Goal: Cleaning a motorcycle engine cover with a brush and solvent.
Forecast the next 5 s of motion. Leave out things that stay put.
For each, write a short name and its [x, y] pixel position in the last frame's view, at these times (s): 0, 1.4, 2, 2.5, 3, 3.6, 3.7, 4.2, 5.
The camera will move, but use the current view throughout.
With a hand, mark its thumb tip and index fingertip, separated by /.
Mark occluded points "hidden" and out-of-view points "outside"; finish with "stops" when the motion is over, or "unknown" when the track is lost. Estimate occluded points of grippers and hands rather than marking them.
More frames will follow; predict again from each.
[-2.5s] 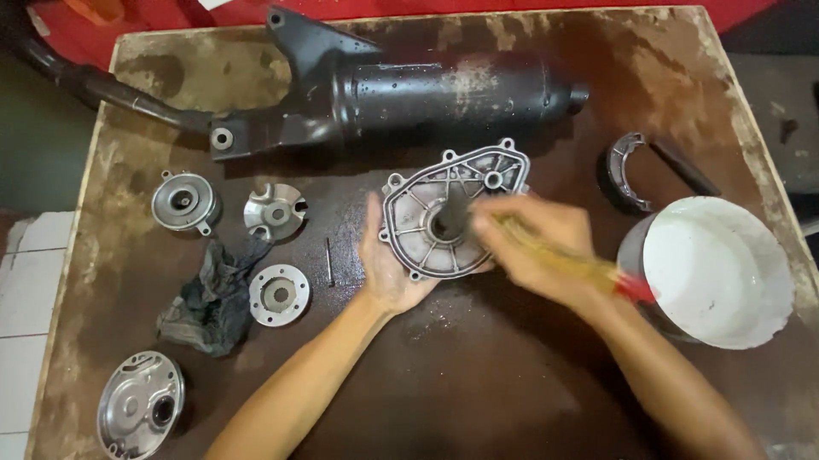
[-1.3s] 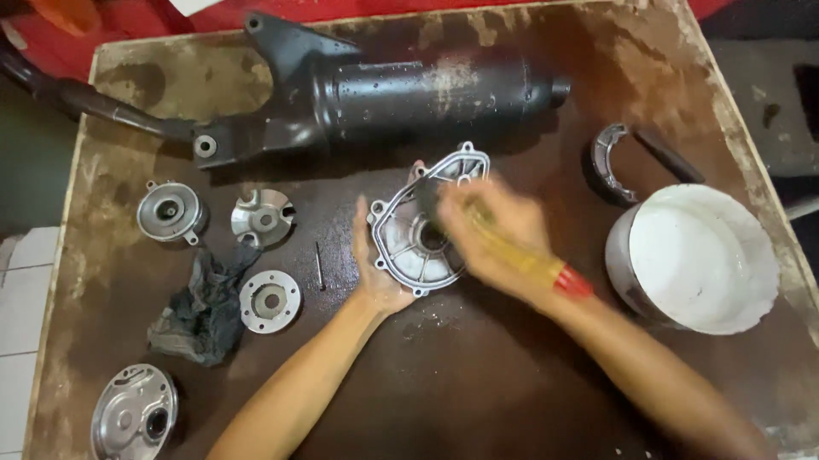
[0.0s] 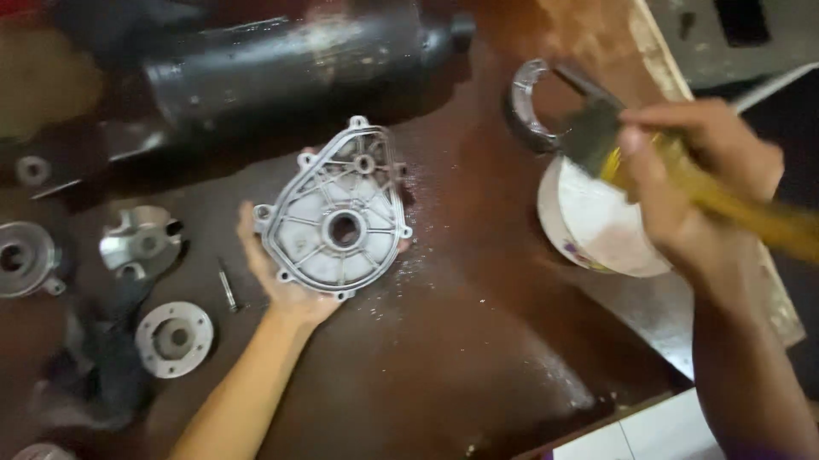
silver ribbed engine cover: [339, 215] [349, 229] [350, 228] [357, 236] [349, 222] [352, 222] [355, 223] [348, 225] [348, 216]
yellow brush with red tip: [697, 187] [495, 249] [494, 237] [447, 251] [436, 268] [425, 258] [453, 212] [461, 219] [486, 230]
left hand: [242, 205]/[338, 174] [249, 217]/[342, 184] [253, 217]/[345, 190] [269, 224]/[354, 197] [260, 221]/[347, 195] [265, 221]/[350, 194] [265, 218]/[345, 180] [257, 222]/[346, 190] [252, 221]/[333, 175]
right hand: [618, 136]/[621, 124] [405, 220]/[398, 207] [400, 218]/[393, 205] [356, 217]/[346, 198] [357, 209]/[354, 192] [343, 223]/[330, 200] [351, 204]/[347, 184] [367, 196]/[374, 176] [400, 210]/[402, 191]

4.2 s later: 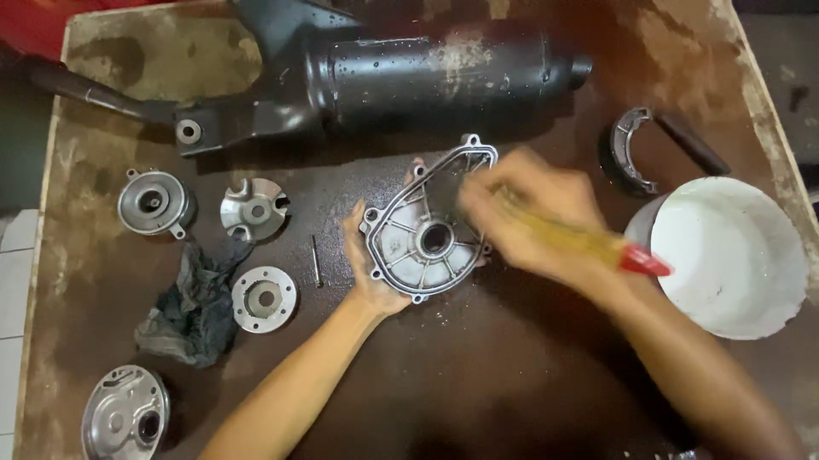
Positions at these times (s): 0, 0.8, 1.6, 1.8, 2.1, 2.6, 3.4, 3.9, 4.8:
silver ribbed engine cover: [429, 222] [429, 214] [419, 211] [412, 204] [416, 209] [414, 205] [409, 204] [412, 206] [408, 199]
yellow brush with red tip: [550, 230] [573, 245] [541, 266] [518, 297] [528, 284] [522, 288] [536, 249] [530, 258] [525, 255]
left hand: [353, 205]/[431, 191] [348, 203]/[421, 176] [340, 196]/[417, 174] [336, 191]/[404, 157] [341, 194]/[412, 168] [339, 190]/[401, 154] [335, 192]/[396, 154] stops
right hand: [465, 196]/[475, 178] [492, 213]/[497, 196] [466, 237]/[469, 226] [466, 245]/[471, 239] [478, 234]/[481, 227] [474, 236]/[476, 231] [479, 228]/[480, 220] [474, 231]/[477, 225] [469, 228]/[484, 220]

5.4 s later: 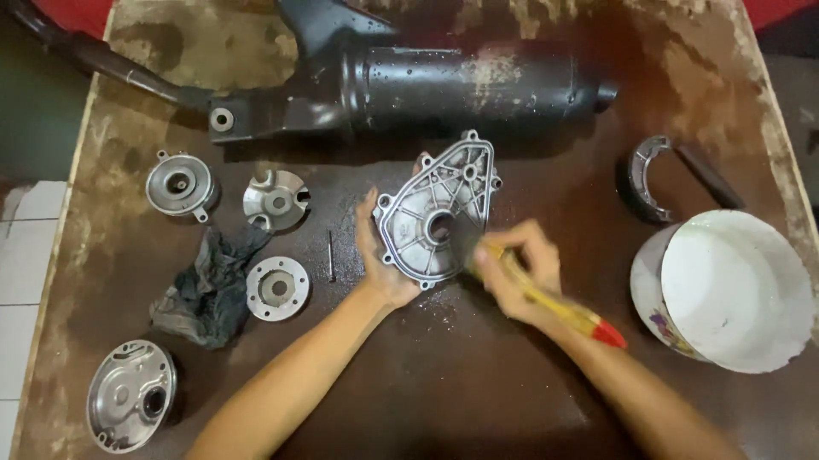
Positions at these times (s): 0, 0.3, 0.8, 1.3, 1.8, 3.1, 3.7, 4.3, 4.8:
silver ribbed engine cover: [438, 212] [440, 216] [435, 211] [434, 210] [443, 211] [451, 217] [442, 215] [430, 209] [424, 201]
yellow brush with red tip: [535, 291] [541, 292] [531, 288] [536, 259] [536, 251] [527, 266] [548, 239] [536, 273] [540, 259]
left hand: [368, 192]/[432, 172] [371, 192]/[433, 167] [366, 192]/[436, 177] [368, 189]/[432, 167] [378, 189]/[444, 178] [390, 197]/[453, 189] [379, 192]/[439, 165] [364, 191]/[424, 165] [356, 190]/[417, 160]
right hand: [493, 238]/[507, 233] [498, 235]/[512, 228] [488, 236]/[499, 228] [486, 227]/[496, 216] [479, 235]/[489, 220] [481, 225]/[494, 211] [496, 213]/[507, 201] [491, 227]/[498, 221] [487, 232]/[493, 225]

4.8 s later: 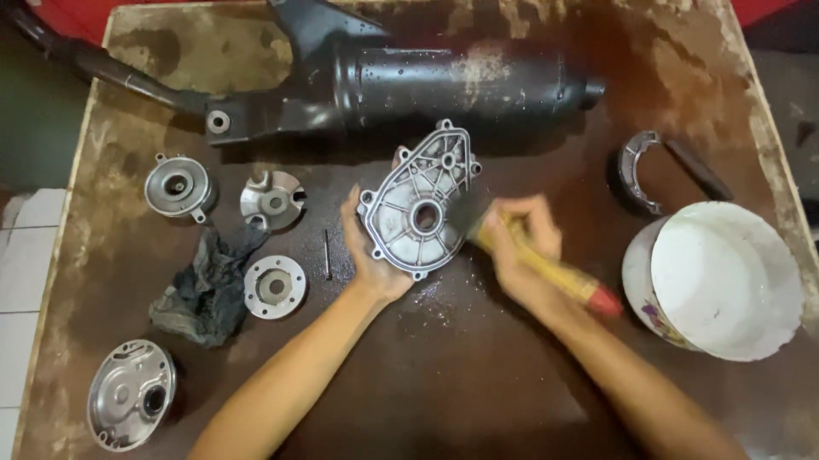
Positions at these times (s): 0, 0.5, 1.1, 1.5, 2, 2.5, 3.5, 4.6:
silver ribbed engine cover: [418, 203] [420, 204] [422, 207] [421, 210] [428, 211] [425, 212] [443, 226] [433, 220]
yellow brush with red tip: [534, 259] [541, 254] [527, 273] [527, 269] [519, 289] [517, 289] [550, 221] [541, 261]
left hand: [351, 193]/[411, 163] [353, 193]/[414, 171] [354, 196]/[421, 177] [350, 196]/[410, 167] [357, 196]/[422, 182] [356, 195]/[416, 174] [378, 206]/[438, 183] [365, 199]/[425, 175]
right hand: [481, 233]/[487, 226] [483, 232]/[489, 226] [480, 236]/[485, 225] [473, 240]/[477, 231] [474, 244]/[480, 236] [476, 242]/[479, 236] [487, 193]/[495, 175] [494, 217]/[502, 203]

